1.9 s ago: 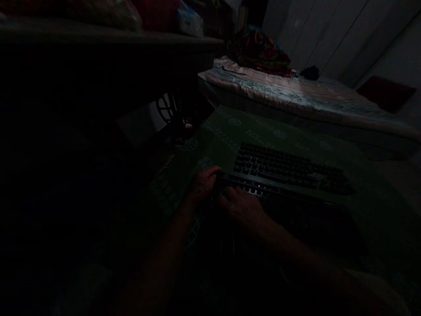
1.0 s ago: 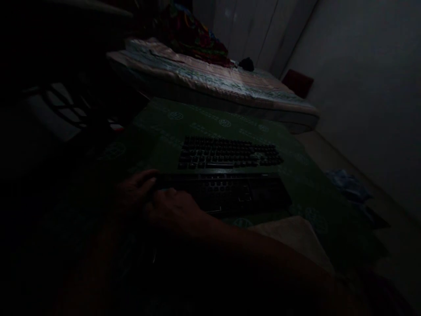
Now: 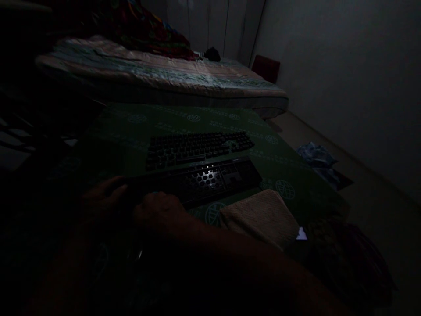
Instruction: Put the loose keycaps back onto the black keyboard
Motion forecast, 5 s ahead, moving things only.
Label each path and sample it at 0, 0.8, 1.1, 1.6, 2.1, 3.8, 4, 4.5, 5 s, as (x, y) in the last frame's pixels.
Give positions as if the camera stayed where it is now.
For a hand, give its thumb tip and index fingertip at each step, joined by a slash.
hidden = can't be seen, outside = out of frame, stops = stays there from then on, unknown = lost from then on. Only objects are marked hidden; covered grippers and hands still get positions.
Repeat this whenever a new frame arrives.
black keyboard: (196, 184) (198, 187) (198, 188) (199, 186) (197, 187) (193, 194) (194, 193) (200, 193) (195, 192)
black cleaning brush: (137, 239) (156, 239) (183, 227) (200, 223) (217, 217) (132, 197) (134, 195) (147, 189) (158, 185)
left hand: (125, 185)/(124, 179) (125, 187)/(126, 180) (124, 188)/(127, 181) (123, 189)/(127, 182) (122, 189)/(126, 182) (123, 195)/(107, 177) (124, 195)/(109, 178) (127, 196)/(122, 180) (127, 195)/(124, 180)
right hand: (139, 215)/(144, 216) (157, 215)/(159, 215) (182, 208)/(181, 208) (199, 205)/(197, 204) (216, 199)/(213, 198) (121, 190)/(127, 187) (121, 189)/(129, 185) unknown

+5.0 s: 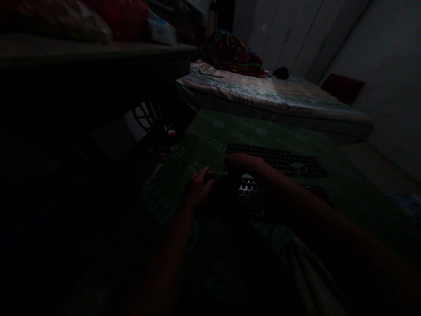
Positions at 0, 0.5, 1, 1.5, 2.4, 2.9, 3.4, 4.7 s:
black cleaning brush: (233, 180) (251, 182) (269, 184) (287, 186) (318, 190) (330, 198) (348, 225) (281, 240)
right hand: (232, 173)/(229, 172) (252, 175)/(247, 173) (270, 175)/(266, 175) (288, 177)/(282, 175) (310, 179)/(309, 176) (328, 183)/(323, 185) (347, 210)/(336, 210) (285, 230)/(280, 227)

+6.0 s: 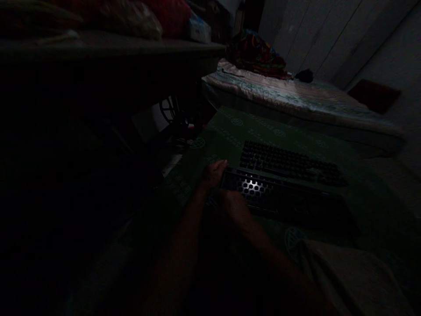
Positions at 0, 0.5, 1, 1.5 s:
black keyboard: (283, 201) (284, 201) (275, 193) (270, 187)
black cleaning brush: (220, 214) (224, 192) (216, 187) (226, 203)
left hand: (228, 161)/(230, 166) (220, 155)/(225, 161) (222, 151)/(225, 158) (229, 157)/(228, 159)
right hand: (219, 203)/(215, 204) (223, 181)/(221, 178) (218, 179)/(216, 175) (227, 202)/(223, 195)

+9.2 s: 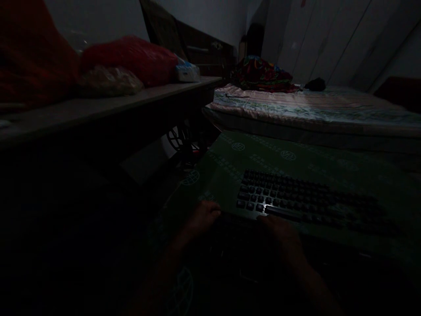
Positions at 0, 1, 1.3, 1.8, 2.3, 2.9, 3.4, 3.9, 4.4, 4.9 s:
black keyboard: (296, 265) (291, 247) (288, 242) (282, 238) (281, 241) (288, 257) (284, 257) (287, 258) stops
black keycap: (247, 173) (247, 173) (247, 171) (248, 167) (247, 163) (237, 206) (232, 213) (233, 214) (233, 217) hidden
right hand: (264, 228)/(257, 226) (265, 199)/(259, 200) (253, 167)/(248, 167) (250, 168)/(248, 170) (250, 166)/(247, 168) (237, 216)/(231, 217) (235, 217)/(233, 223) (236, 219)/(234, 224) (232, 226)/(228, 223) (238, 224)/(233, 221)

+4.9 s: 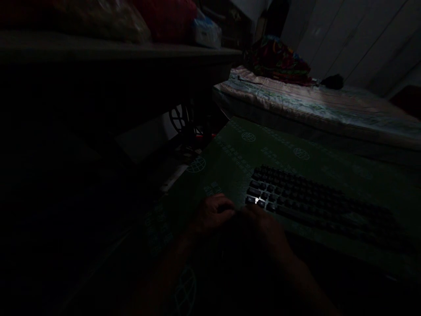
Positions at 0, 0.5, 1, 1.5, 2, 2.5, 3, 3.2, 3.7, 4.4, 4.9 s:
black keyboard: (306, 270) (308, 272) (306, 266) (303, 259) (296, 252) (297, 252) (304, 264) (307, 269) stops
black keycap: hidden hidden (265, 165) (265, 165) (264, 161) (263, 162) (258, 188) (256, 205) (251, 207) (251, 213) (251, 217)
right hand: (246, 221)/(239, 217) (250, 216)/(250, 222) (254, 215)/(250, 218) (274, 185)/(271, 189) (270, 164)/(262, 160) (266, 164)/(264, 165) (259, 198)/(252, 199) (256, 218)/(248, 215) (253, 217)/(246, 220) (255, 219)/(250, 223) (247, 223)/(245, 218)

